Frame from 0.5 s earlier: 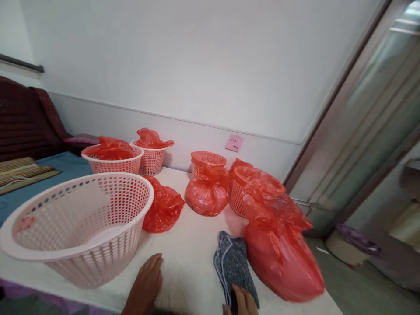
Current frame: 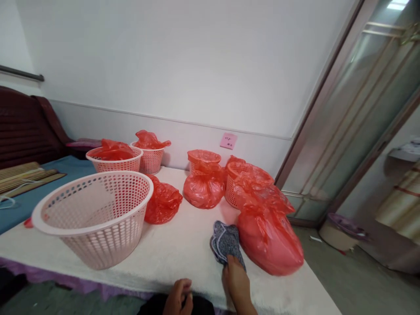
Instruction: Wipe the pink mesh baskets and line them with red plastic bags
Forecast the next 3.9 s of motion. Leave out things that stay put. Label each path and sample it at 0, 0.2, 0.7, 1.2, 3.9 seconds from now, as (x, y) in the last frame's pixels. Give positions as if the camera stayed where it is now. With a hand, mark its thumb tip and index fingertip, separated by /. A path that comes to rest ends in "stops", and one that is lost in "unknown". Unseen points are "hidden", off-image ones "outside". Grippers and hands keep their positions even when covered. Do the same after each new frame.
pink mesh basket: (100, 219) (100, 219) (100, 219) (100, 219) (166, 257)
blue-grey cleaning cloth: (226, 244) (227, 242) (195, 248) (189, 239) (225, 245)
right hand: (231, 265)/(224, 262) (234, 254)/(230, 254) (211, 237)/(203, 227) (219, 230)/(217, 222) (214, 272)/(221, 237)

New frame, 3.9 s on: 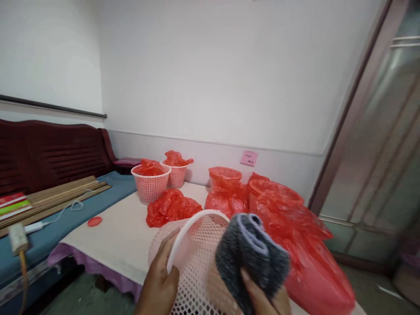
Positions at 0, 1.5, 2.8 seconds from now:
pink mesh basket: (194, 267) (196, 269) (191, 250)
blue-grey cleaning cloth: (251, 260) (236, 238) (261, 239)
left hand: (180, 268)/(179, 233) (168, 276)/(171, 247) (156, 251)/(152, 239)
right hand: (242, 276)/(246, 247) (231, 237)/(226, 230) (243, 237)/(249, 225)

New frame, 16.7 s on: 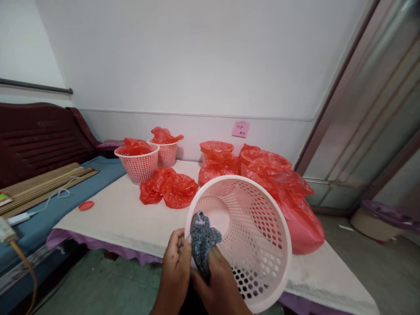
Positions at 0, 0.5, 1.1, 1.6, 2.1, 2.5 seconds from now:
pink mesh basket: (236, 238) (238, 250) (234, 249) (222, 244) (216, 244) (236, 236)
blue-grey cleaning cloth: (203, 241) (206, 242) (209, 242) (191, 267) (201, 272) (205, 245)
left hand: (188, 233)/(191, 231) (182, 232)/(183, 231) (192, 236)/(194, 232) (185, 217)/(187, 215) (181, 202)/(180, 200) (195, 225)/(192, 220)

